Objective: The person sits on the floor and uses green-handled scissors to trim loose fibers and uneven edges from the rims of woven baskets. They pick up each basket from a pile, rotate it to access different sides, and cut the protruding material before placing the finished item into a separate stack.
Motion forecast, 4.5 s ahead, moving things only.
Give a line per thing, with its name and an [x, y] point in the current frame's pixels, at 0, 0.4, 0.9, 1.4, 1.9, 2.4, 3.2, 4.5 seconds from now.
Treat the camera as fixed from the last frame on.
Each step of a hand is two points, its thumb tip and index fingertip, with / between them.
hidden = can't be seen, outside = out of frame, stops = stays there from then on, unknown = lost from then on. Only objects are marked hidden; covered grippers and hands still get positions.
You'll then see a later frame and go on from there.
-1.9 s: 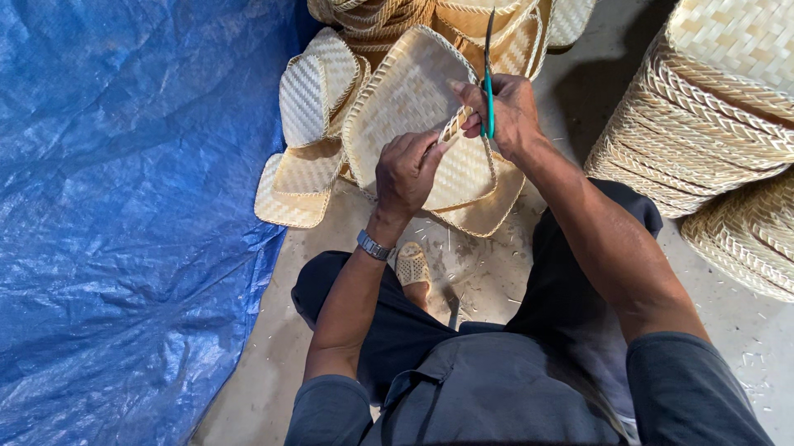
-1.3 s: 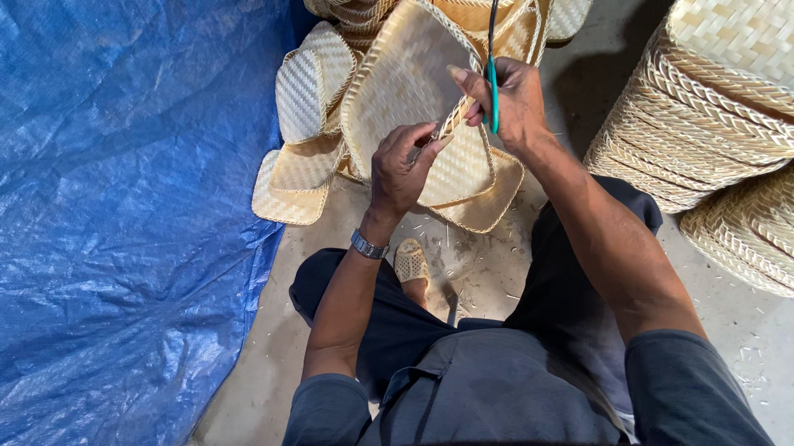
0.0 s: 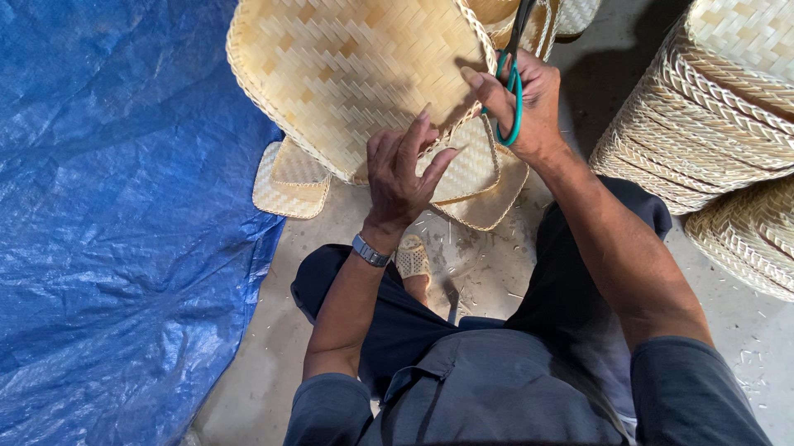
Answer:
green-handled scissors: [510, 77] [507, 78] [497, 84] [494, 86] [517, 68] [461, 126] [453, 131] [536, 72]
woven square basket: [360, 72] [345, 69] [351, 71] [376, 57] [386, 41] [329, 48] [354, 54] [397, 45]
left hand: [452, 152]/[422, 112] [443, 146]/[420, 120] [427, 143]/[411, 112] [408, 127]/[393, 109] [322, 118]/[319, 101] [306, 115]/[285, 96] [321, 120]/[300, 99] [344, 115]/[331, 94]
right hand: [473, 77]/[490, 95] [471, 79]/[473, 85] [460, 86]/[464, 94] [458, 85]/[468, 99] [483, 61]/[484, 76] [454, 157]/[494, 136] [446, 159]/[477, 132] [516, 72]/[540, 79]

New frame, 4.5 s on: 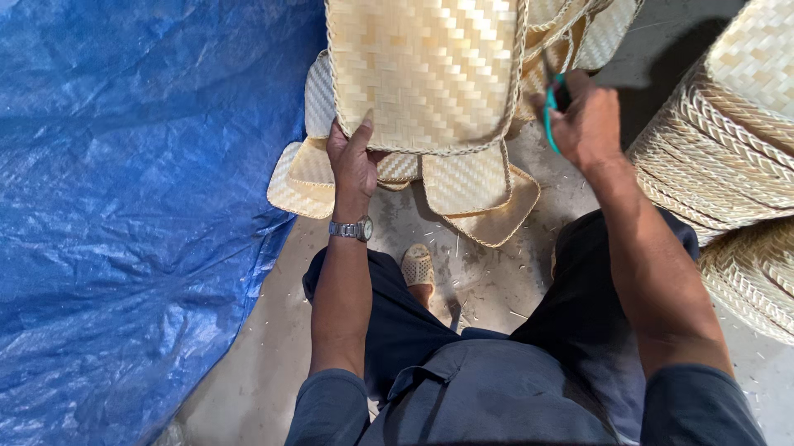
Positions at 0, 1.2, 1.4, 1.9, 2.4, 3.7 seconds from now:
green-handled scissors: [552, 97] [547, 88] [511, 105] [423, 139] stops
woven square basket: [426, 59] [436, 93] [430, 103] [460, 101] [467, 104] [456, 105]
left hand: [368, 119]/[358, 99] [322, 82]/[356, 62] [321, 96]/[352, 73] [358, 116]/[368, 94] [358, 112]/[373, 92] [349, 113]/[363, 92]
right hand: [533, 95]/[555, 103] [542, 100]/[560, 95] [509, 114]/[534, 97] [435, 142]/[449, 141] [426, 141]/[441, 143] [425, 147]/[441, 143]

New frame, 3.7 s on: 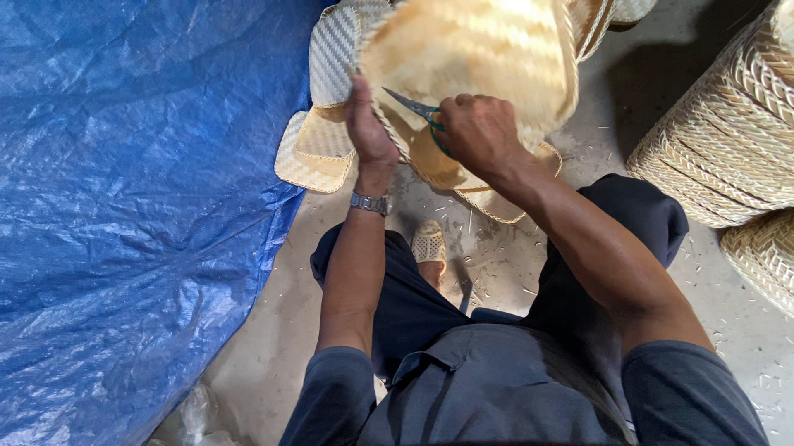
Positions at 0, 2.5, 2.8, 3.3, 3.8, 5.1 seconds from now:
green-handled scissors: [428, 115] hidden outside outside outside [560, 141]
woven square basket: [471, 72] outside outside outside hidden hidden
woven square basket: [486, 158] [486, 158] [486, 158] [486, 158] [464, 147] [460, 75]
left hand: [351, 82]/[368, 57] [434, 83]/[435, 68] [438, 91]/[439, 80] [442, 98]/[441, 88] [433, 142]/[424, 148] [434, 132]/[437, 132]
right hand: [435, 120]/[453, 116] outside outside outside outside [551, 156]/[586, 144]

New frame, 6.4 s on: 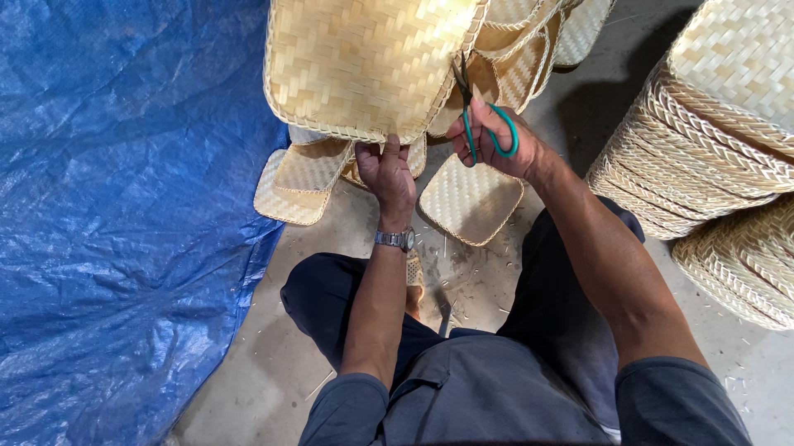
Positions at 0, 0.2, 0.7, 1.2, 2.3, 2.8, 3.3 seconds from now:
woven square basket: [370, 52] [368, 53] [358, 54] [355, 56] [346, 56] [341, 58] [339, 61]

